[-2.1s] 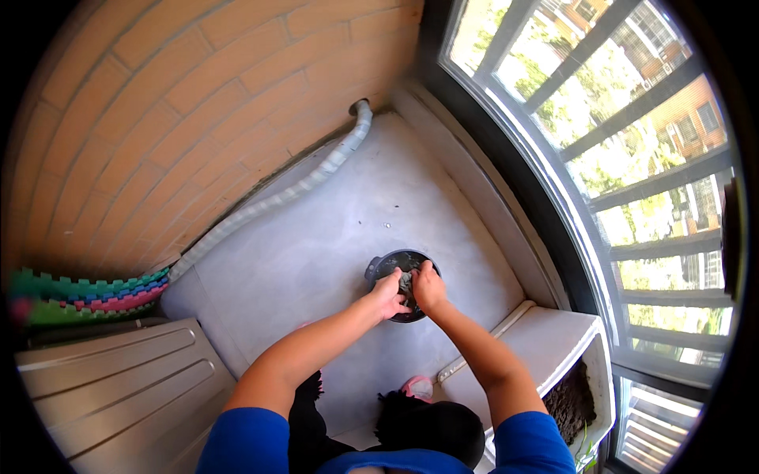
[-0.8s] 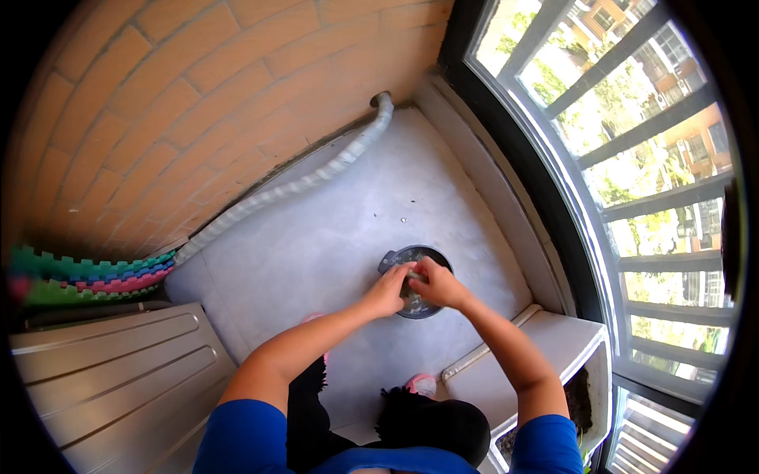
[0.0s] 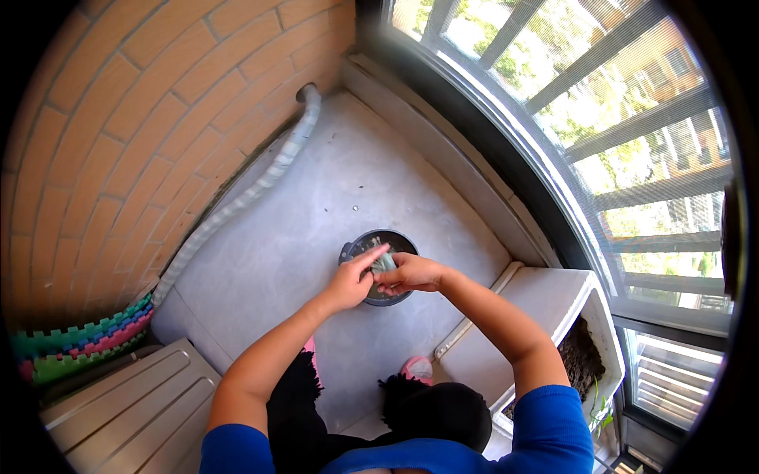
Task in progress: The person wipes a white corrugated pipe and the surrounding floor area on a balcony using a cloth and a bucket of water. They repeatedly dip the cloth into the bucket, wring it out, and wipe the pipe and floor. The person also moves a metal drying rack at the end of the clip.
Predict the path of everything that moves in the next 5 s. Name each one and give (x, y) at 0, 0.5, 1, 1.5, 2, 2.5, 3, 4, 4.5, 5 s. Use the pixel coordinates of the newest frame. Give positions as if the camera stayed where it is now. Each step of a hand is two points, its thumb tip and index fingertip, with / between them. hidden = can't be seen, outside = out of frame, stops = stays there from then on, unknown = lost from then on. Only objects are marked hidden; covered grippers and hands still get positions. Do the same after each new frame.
gray-green cleaning cloth: (382, 263) (389, 294) (380, 279) (372, 265) (365, 253) (420, 227) hidden hidden (498, 263) (487, 254)
left hand: (369, 274)/(384, 244) (405, 310)/(382, 283) (391, 271)/(372, 286) (356, 251)/(356, 270) (358, 263)/(357, 243) (366, 245)/(361, 217) (270, 267)/(270, 263) (268, 260)/(264, 239) (295, 283)/(261, 230) (296, 284)/(264, 232)
right hand: (374, 274)/(374, 274) (383, 331)/(383, 321) (367, 296)/(369, 297) (361, 274)/(365, 260) (379, 228)/(383, 243) (421, 220)/(431, 210) (496, 257)/(500, 252) (437, 300)/(437, 299) (485, 272)/(491, 270) (480, 257)/(489, 256)

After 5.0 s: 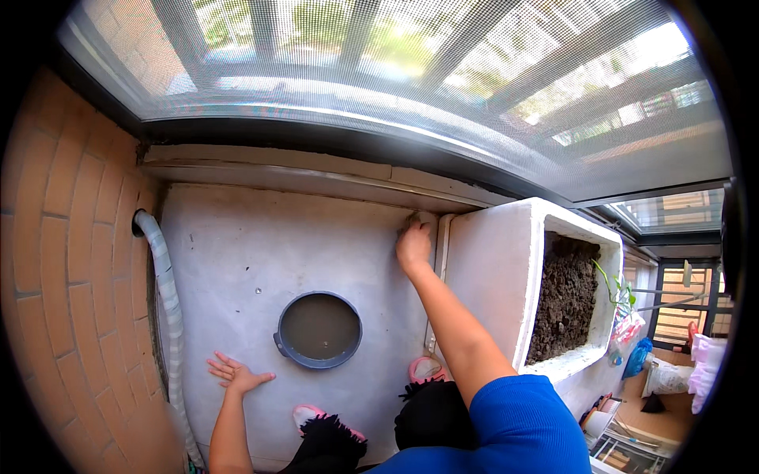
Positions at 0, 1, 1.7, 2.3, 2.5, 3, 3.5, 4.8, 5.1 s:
gray-green cleaning cloth: (410, 225) (364, 228) (315, 217) (367, 208) (298, 204) (303, 200) (305, 196) (281, 193) (270, 195)
right hand: (405, 234)/(413, 225) (376, 225)/(377, 216) (324, 215)/(324, 205) (356, 218)/(360, 205) (302, 214)/(300, 207) (300, 211)/(305, 202) (306, 213)/(305, 199) (281, 208)/(280, 198) (272, 205)/(271, 199)

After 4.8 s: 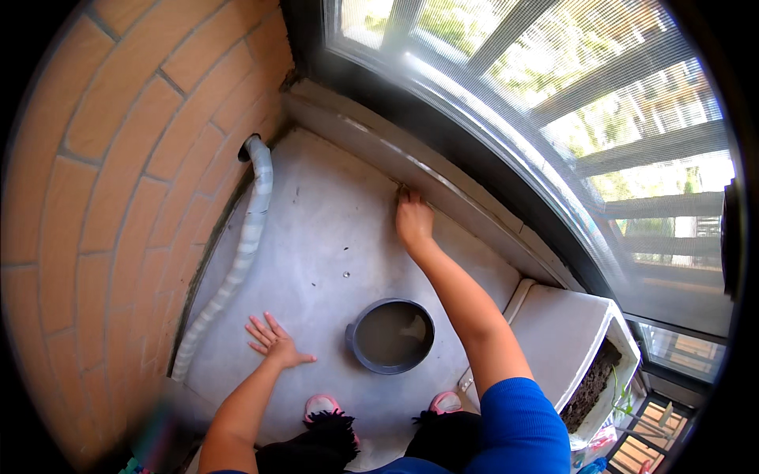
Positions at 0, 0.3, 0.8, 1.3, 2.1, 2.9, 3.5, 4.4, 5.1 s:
gray-green cleaning cloth: (406, 192) (394, 188) (403, 226) (404, 217) (404, 219) (408, 213) (395, 205) (356, 185) (354, 157)
right hand: (399, 206)/(401, 196) (392, 198)/(393, 192) (413, 216)/(411, 206) (408, 231)/(407, 216) (412, 232)/(410, 215) (411, 223)/(412, 206) (401, 214)/(403, 196) (365, 187)/(369, 175) (352, 175)/(350, 162)

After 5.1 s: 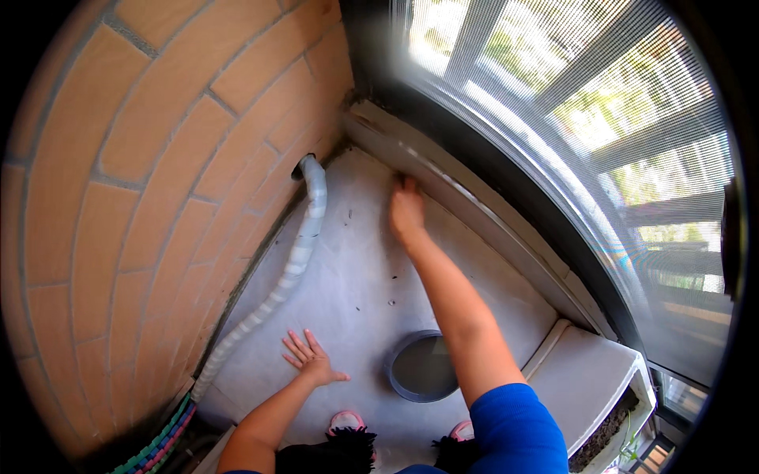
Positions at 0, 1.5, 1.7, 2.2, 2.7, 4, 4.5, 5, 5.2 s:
gray-green cleaning cloth: (400, 182) (355, 161) (352, 159) (348, 161) (344, 164) (295, 216) (340, 199) (339, 195) (344, 183)
right hand: (397, 201)/(395, 187) (352, 180)/(354, 159) (350, 172)/(350, 160) (346, 170)/(344, 161) (338, 178)/(334, 170) (308, 227)/(303, 218) (359, 211)/(344, 203) (359, 209)/(343, 199) (335, 204)/(324, 196)

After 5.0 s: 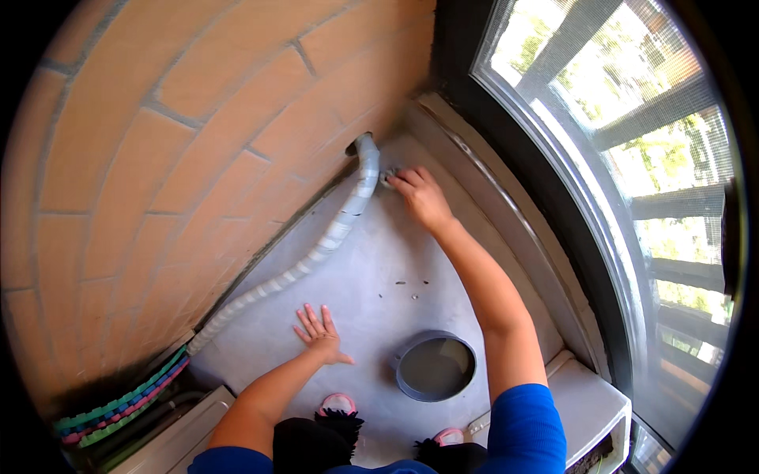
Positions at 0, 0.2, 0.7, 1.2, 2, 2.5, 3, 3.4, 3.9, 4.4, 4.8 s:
gray-green cleaning cloth: (390, 179) (396, 168) (382, 252) (419, 192) (343, 254) (405, 292) (422, 259) (499, 251) (477, 269) (448, 344) (420, 323)
dark blue-gray plastic bucket: (435, 366) (435, 366) (435, 366) (435, 366) (435, 366) (435, 366) (437, 368) (439, 365) (406, 386) (395, 393) (380, 401)
right hand: (407, 198)/(394, 185) (383, 187)/(374, 177) (386, 278)/(374, 271) (432, 211)/(419, 199) (358, 266)/(343, 264) (420, 307)/(406, 313) (437, 280)/(420, 279) (503, 268)/(493, 253) (483, 283)/(472, 270) (461, 351)/(444, 349) (433, 335)/(417, 333)

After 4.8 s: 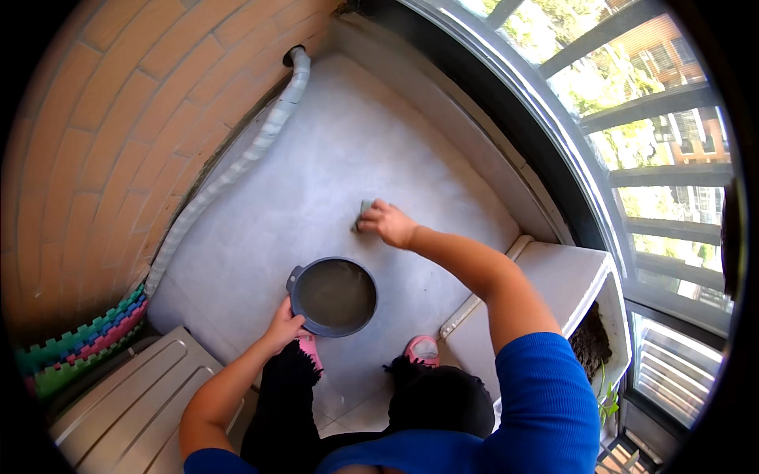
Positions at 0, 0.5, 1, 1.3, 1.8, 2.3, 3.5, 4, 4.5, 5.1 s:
gray-green cleaning cloth: (364, 214) (406, 241) (368, 213) (386, 229) (365, 214) (412, 211) (390, 259) (386, 274) (405, 279) (392, 273)
dark blue-gray plastic bucket: (334, 296) (345, 292) (336, 298) (343, 298) (352, 286) (352, 287) (399, 270) stops
left hand: (305, 317)/(306, 293) (315, 311)/(317, 289) (306, 318)/(308, 296) (313, 319)/(314, 295) (321, 306)/(324, 284) (321, 309)/(322, 284) (363, 279)/(356, 273) (374, 286)/(371, 261) (396, 283)/(397, 273) (383, 285)/(384, 263)
right hand: (380, 226)/(363, 226) (424, 243)/(410, 235) (382, 226)/(367, 218) (398, 243)/(382, 239) (379, 228)/(366, 226) (418, 212)/(409, 197) (388, 279)/(383, 271) (390, 275)/(393, 272) (404, 268)/(403, 252) (394, 269)/(399, 264)

